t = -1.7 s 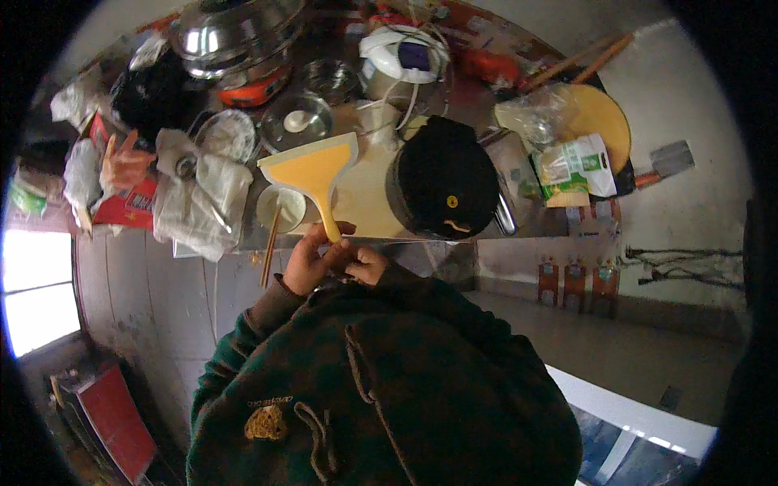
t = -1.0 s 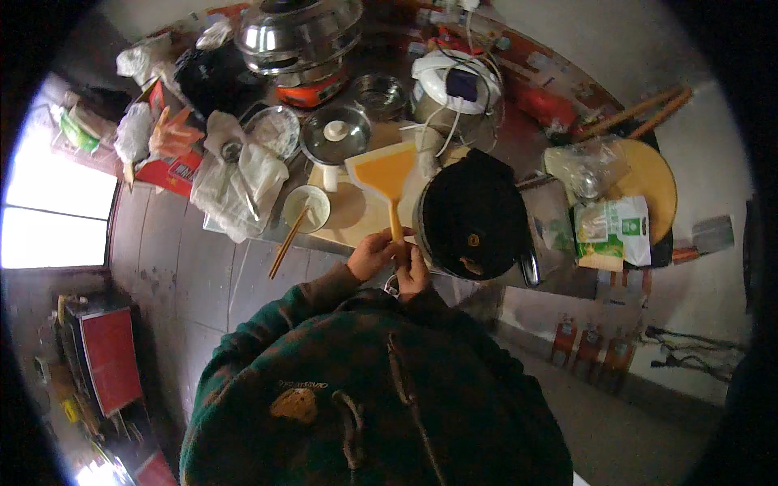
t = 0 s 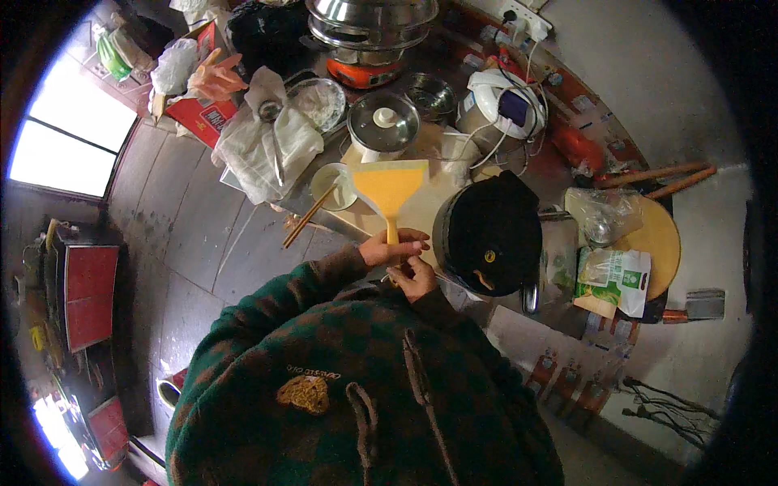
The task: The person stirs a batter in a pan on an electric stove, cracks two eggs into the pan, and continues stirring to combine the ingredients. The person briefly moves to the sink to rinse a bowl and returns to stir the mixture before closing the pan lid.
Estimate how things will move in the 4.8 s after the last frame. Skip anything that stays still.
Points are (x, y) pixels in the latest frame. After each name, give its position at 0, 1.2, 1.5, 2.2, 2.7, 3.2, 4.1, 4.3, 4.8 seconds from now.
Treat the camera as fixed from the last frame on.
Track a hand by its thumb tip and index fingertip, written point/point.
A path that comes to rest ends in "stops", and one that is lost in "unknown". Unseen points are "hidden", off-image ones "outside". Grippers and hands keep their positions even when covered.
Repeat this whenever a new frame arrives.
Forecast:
yellow plastic scraper spatula: (390, 197) (240, 157) (233, 168) (275, 171) (301, 168) (287, 178) (151, 229) (124, 260) (84, 293)
small pale green bowl of batter: (333, 187) (333, 187) (333, 187) (333, 187) (333, 187) (335, 192) (202, 219) (171, 241) (106, 257)
pair of wooden chopsticks: (310, 214) (308, 215) (312, 222) (367, 208) (381, 202) (370, 207) (244, 201) (203, 216) (117, 231)
left hand: (415, 243)/(426, 239) (250, 212)/(257, 211) (254, 214)/(256, 215) (288, 201)/(286, 219) (318, 197)/(314, 199) (313, 203)/(311, 199) (184, 241)/(179, 231) (151, 264)/(149, 256) (100, 278)/(100, 274)
right hand: (390, 272)/(395, 258) (306, 229)/(303, 210) (320, 226)/(304, 203) (359, 202)/(361, 202) (372, 193)/(369, 188) (364, 197)/(354, 188) (225, 197)/(220, 191) (185, 215)/(183, 212) (106, 237)/(100, 237)

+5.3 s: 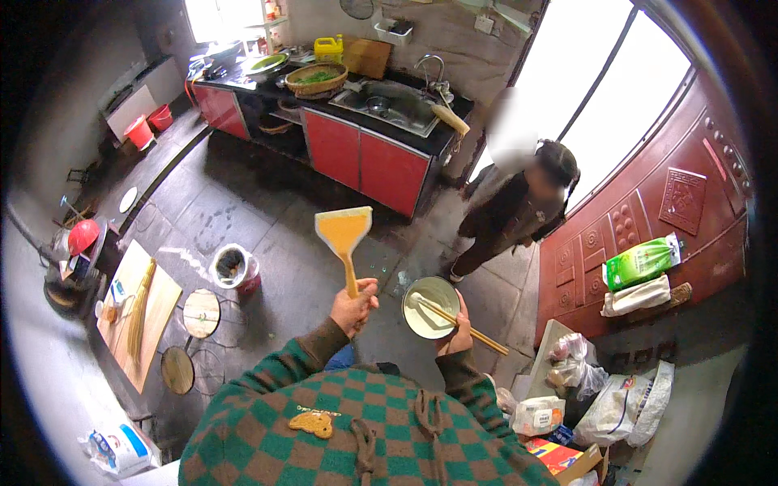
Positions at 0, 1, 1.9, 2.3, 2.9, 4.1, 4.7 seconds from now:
yellow plastic scraper spatula: (345, 241) (368, 128) (391, 145) (387, 153) (401, 112) hidden hidden
small pale green bowl of batter: (432, 307) (426, 131) (437, 100) (430, 96) (437, 103) (419, 237) (446, 346)
pair of wooden chopsticks: (463, 326) (446, 148) (442, 126) (434, 120) (435, 131) (374, 232) (402, 313)
left hand: (372, 286)/(375, 283) (362, 142)/(357, 150) (373, 145)/(371, 144) (368, 149)/(365, 148) (414, 104)/(415, 111) (437, 222)/(433, 252) (457, 337)/(453, 357)
right hand: (461, 314)/(454, 290) (446, 138)/(444, 136) (449, 121)/(456, 129) (441, 117)/(448, 126) (443, 127)/(454, 135) (383, 221)/(396, 227) (405, 305)/(418, 314)

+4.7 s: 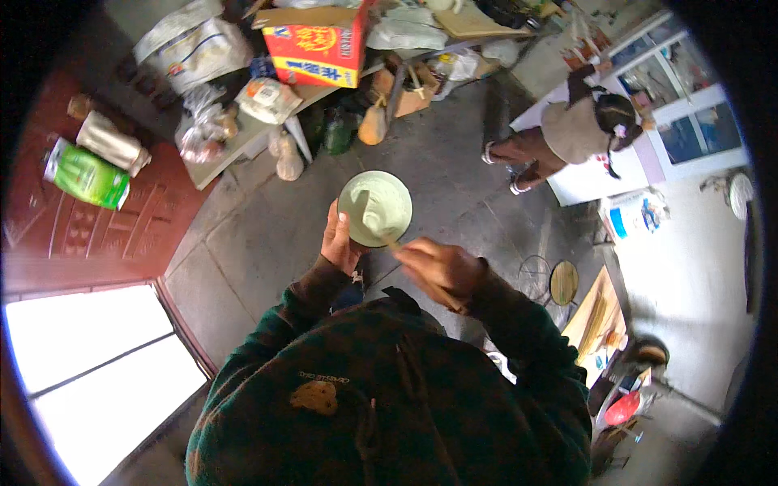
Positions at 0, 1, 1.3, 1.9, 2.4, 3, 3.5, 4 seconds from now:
small pale green bowl of batter: (374, 208) (473, 118) (509, 116) (517, 101) (524, 69) (515, 61) (514, 65) (523, 69)
pair of wooden chopsticks: (415, 264) (485, 160) (505, 140) (537, 108) (558, 87) (554, 78) (551, 70) hidden
left hand: (347, 213)/(355, 196) (456, 112)/(452, 103) (499, 116)/(489, 100) (509, 107)/(499, 86) (509, 55)/(510, 62) (497, 48)/(494, 52) (503, 56)/(503, 62) (510, 48)/(509, 59)
right hand: (407, 271)/(396, 255) (481, 160)/(474, 145) (520, 142)/(514, 132) (542, 115)/(534, 106) (548, 83)/(544, 73) (543, 71)/(535, 59) (546, 70)/(538, 62) (558, 71)/(549, 61)

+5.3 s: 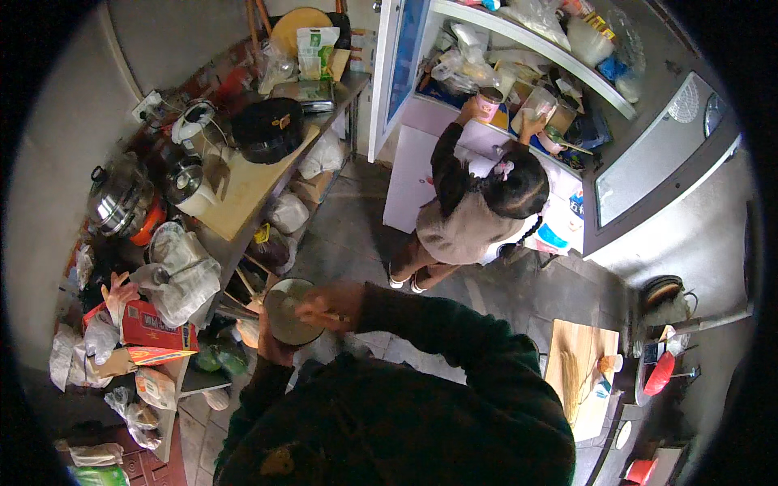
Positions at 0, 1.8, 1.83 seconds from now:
small pale green bowl of batter: (294, 311) (205, 255) (205, 251)
left hand: (257, 310)/(279, 295) (181, 263)/(197, 254) (181, 260)/(198, 251)
right hand: (314, 328)/(313, 323) (214, 236)/(222, 231) (215, 235)/(223, 231)

